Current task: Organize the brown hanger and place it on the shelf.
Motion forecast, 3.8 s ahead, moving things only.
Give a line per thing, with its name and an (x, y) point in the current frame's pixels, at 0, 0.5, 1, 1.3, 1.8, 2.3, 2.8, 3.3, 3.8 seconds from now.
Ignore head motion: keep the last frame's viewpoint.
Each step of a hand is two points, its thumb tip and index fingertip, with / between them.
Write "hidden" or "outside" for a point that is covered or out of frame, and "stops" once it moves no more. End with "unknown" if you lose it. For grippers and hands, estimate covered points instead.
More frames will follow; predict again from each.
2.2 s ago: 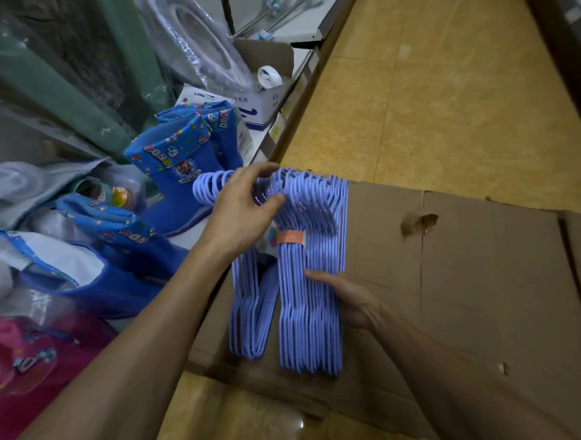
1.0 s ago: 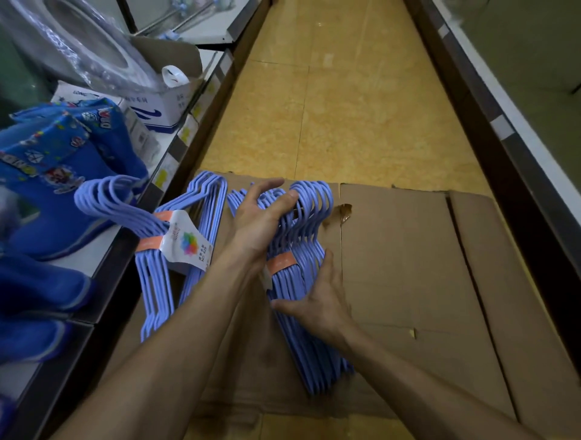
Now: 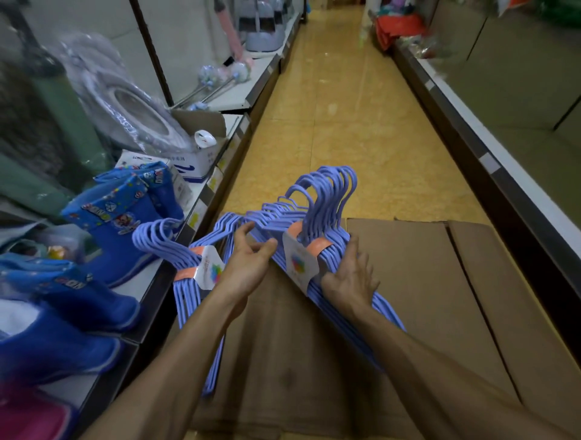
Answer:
thick bundle of periwinkle-blue hangers: (316, 259) (315, 243) (308, 188) outside hidden hidden hidden hidden hidden
left hand: (274, 235)/(254, 220) (232, 193)/(242, 201) (136, 94)/(146, 116) unknown
right hand: (324, 268)/(356, 235) (361, 266)/(340, 221) (347, 205)/(341, 151) outside unknown

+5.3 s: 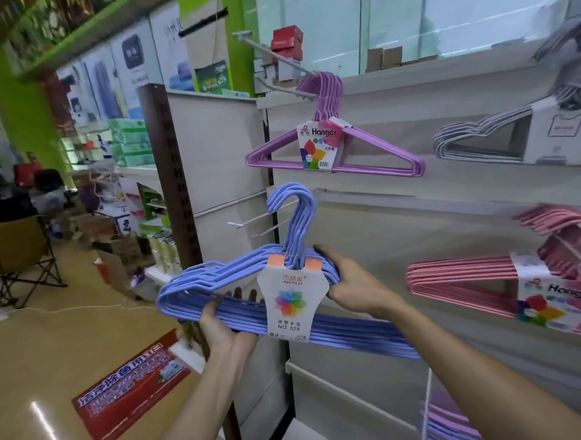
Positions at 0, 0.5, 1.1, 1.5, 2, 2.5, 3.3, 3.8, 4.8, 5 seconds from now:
thick bundle of periwinkle-blue hangers: (290, 299) (287, 278) (301, 259) (305, 264) (306, 263) (292, 258) hidden hidden hidden hidden
left hand: (229, 293)/(234, 293) (245, 268)/(253, 268) (268, 250)/(272, 249) (271, 259)/(282, 255) (275, 257)/(279, 256) (275, 270)/(274, 273) unknown
right hand: (311, 284)/(316, 243) (301, 267)/(312, 234) (306, 249)/(327, 225) (309, 255)/(328, 227) (315, 261)/(332, 228) (336, 259)/(337, 243) unknown

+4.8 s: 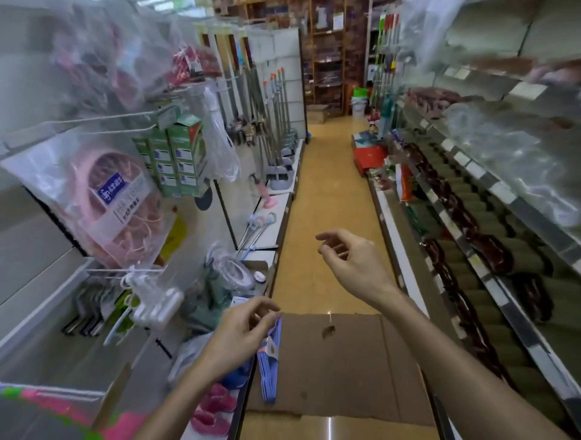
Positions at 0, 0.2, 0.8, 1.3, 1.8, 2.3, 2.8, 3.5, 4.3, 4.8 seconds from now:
thin bundle of periwinkle-blue hangers: (270, 352) (270, 352) (270, 352) (270, 352) (269, 351) (279, 348) (293, 343) (276, 319) (253, 191) (251, 174)
left hand: (274, 313)/(279, 313) (268, 287)/(273, 286) (252, 313)/(254, 309) (252, 334)/(249, 330) (255, 338)/(249, 334) (266, 332)/(265, 331) (282, 331)/(284, 330) (257, 299)/(259, 301) (197, 167)/(197, 175) (191, 156)/(194, 167)
right hand: (322, 244)/(316, 236) (313, 238)/(308, 233) (291, 303)/(288, 300) (281, 355)/(281, 353) (261, 373)/(266, 369) (272, 370)/(281, 361) (295, 357)/(301, 354) (289, 339)/(291, 336) (274, 189)/(275, 193) (287, 162)/(294, 169)

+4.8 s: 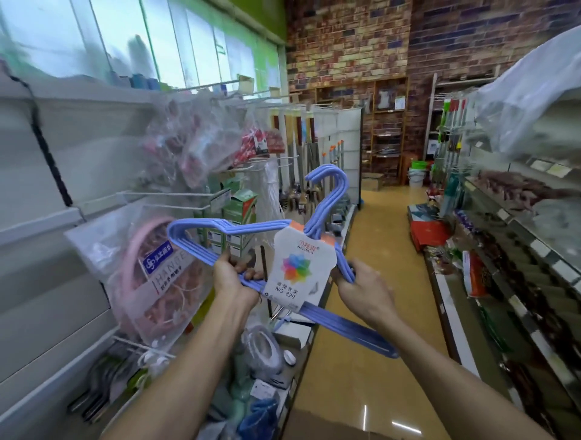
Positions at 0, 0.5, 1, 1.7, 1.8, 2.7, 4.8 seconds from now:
thin bundle of periwinkle-blue hangers: (295, 267) (249, 270) outside hidden hidden hidden hidden
left hand: (234, 249)/(233, 264) (143, 253)/(145, 284) unknown
right hand: (338, 270)/(346, 279) (289, 261)/(295, 270) (61, 365)/(57, 357) unknown

